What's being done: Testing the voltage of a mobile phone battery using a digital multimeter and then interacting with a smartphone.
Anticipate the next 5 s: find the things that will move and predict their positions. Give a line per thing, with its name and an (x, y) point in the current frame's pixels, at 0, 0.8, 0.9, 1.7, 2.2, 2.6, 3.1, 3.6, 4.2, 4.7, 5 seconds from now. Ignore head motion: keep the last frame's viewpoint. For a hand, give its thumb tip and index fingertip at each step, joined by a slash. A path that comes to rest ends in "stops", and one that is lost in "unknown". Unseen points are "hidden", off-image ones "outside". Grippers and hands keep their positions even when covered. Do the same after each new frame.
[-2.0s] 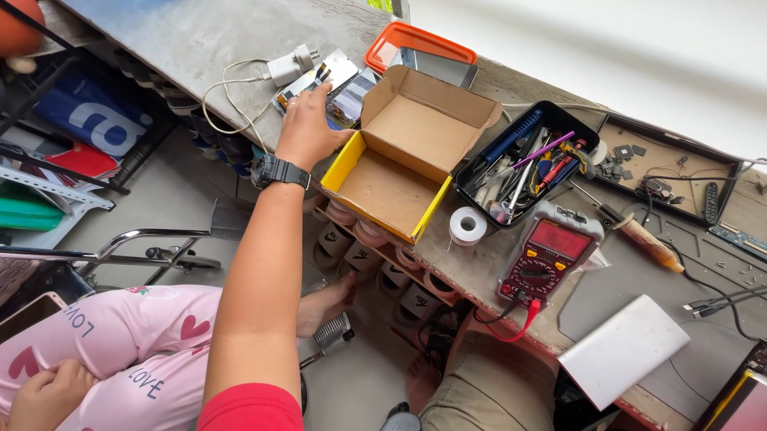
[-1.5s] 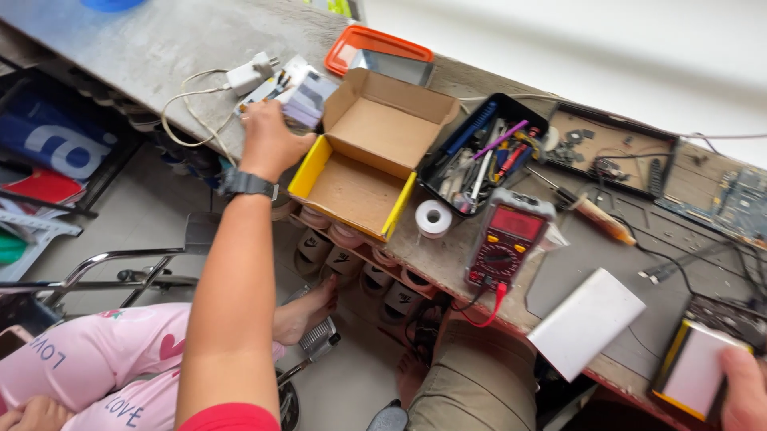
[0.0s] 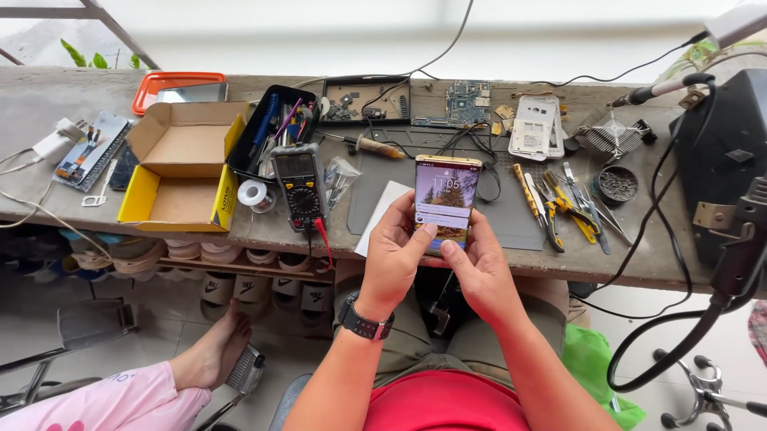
left hand: (431, 224)/(421, 192) (422, 226)/(410, 186) (420, 227)/(409, 185) (404, 219)/(407, 185) stops
right hand: (445, 242)/(447, 204) (430, 240)/(435, 202) stops

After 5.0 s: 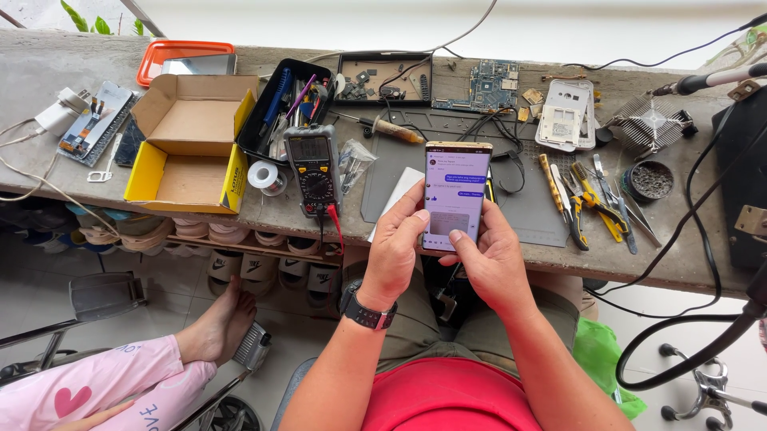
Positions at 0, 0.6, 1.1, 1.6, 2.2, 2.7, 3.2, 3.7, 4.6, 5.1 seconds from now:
gold-edged smartphone: (454, 198) (452, 199) (449, 199) (458, 204) (457, 206) (442, 214) stops
left hand: (422, 211)/(428, 175) (421, 212)/(426, 177) (419, 213)/(425, 178) (425, 217)/(429, 183) (431, 219)/(436, 188) (439, 205)/(424, 169) (417, 200)/(424, 171) (417, 204)/(423, 167) (453, 228)/(418, 164) (457, 231)/(417, 165)
right hand: (452, 231)/(457, 197) (451, 232)/(456, 198) (459, 225)/(454, 199) (502, 203)/(459, 203) (494, 206)/(458, 206) (478, 207)/(443, 215) (481, 213)/(444, 220) (483, 211)/(445, 218) (479, 207)/(446, 221) (476, 210)/(445, 224)

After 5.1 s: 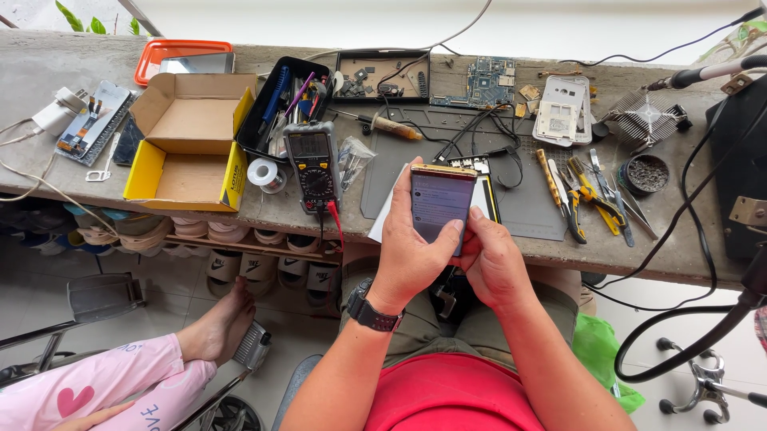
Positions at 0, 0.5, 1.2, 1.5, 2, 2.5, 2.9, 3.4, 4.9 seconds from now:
left hand: (456, 225)/(415, 160) (454, 230)/(414, 161) (449, 234)/(415, 155) (443, 234)/(411, 151) (442, 234)/(409, 153) (434, 222)/(409, 153) (428, 212)/(408, 157) (428, 221)/(410, 159) (412, 206)/(421, 152)

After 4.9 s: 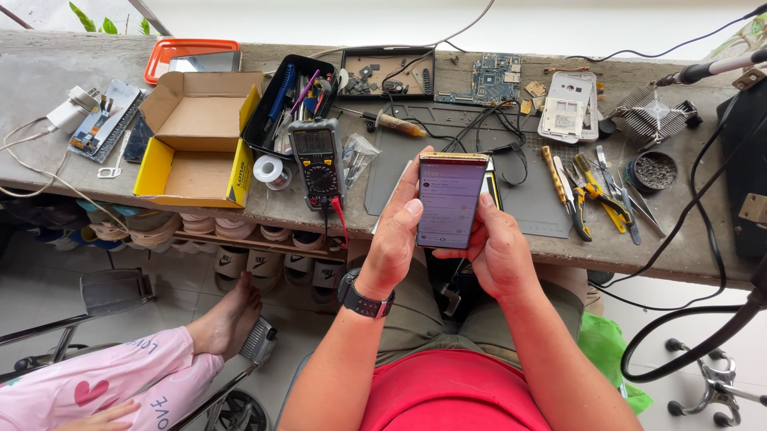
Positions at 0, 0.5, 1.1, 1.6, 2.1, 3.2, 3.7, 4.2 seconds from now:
gold-edged smartphone: (449, 201) (450, 203) (449, 204) (449, 203) (464, 193) (459, 167) (474, 177) (480, 190)
left hand: (416, 202)/(425, 148) (414, 203)/(425, 150) (413, 203)/(424, 150) (415, 202)/(426, 151) (427, 204)/(437, 155) (424, 189)/(433, 138) (437, 203)/(446, 152) (435, 217)/(452, 165)
right hand: (487, 194)/(447, 203) (486, 196)/(447, 205) (486, 195)/(447, 205) (487, 196)/(448, 205) (511, 191)/(463, 194) (508, 191)/(486, 165) (462, 219)/(489, 162) (454, 222)/(498, 172)

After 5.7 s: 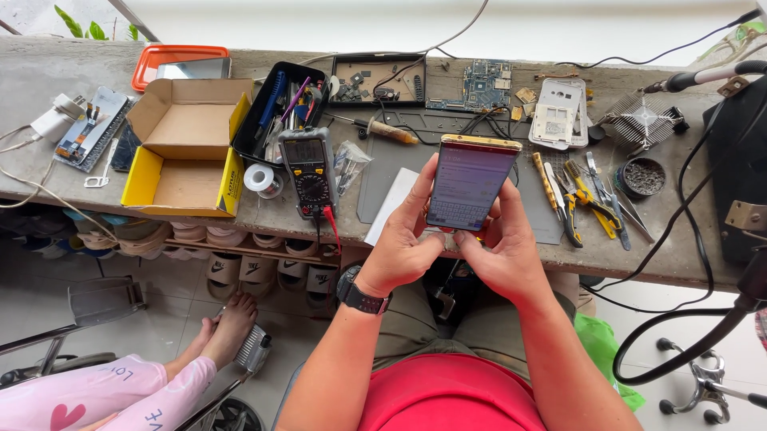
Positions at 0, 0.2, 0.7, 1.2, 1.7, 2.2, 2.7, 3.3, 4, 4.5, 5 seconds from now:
left hand: (441, 232)/(435, 157) (442, 233)/(441, 163) (446, 230)/(442, 166) (446, 228)/(442, 169) (444, 227)/(437, 168) (442, 231)/(436, 169) (441, 231)/(437, 168) (442, 235)/(440, 171) (440, 230)/(437, 173) (446, 230)/(440, 169) (447, 228)/(441, 167)
right hand: (455, 233)/(485, 166) (462, 231)/(492, 165) (459, 231)/(492, 168) (460, 230)/(490, 171) (470, 231)/(489, 175) (472, 233)/(487, 178) (464, 234)/(486, 175) (470, 226)/(487, 174) (462, 237)/(488, 176) (467, 234)/(490, 173) (473, 231)/(490, 172)

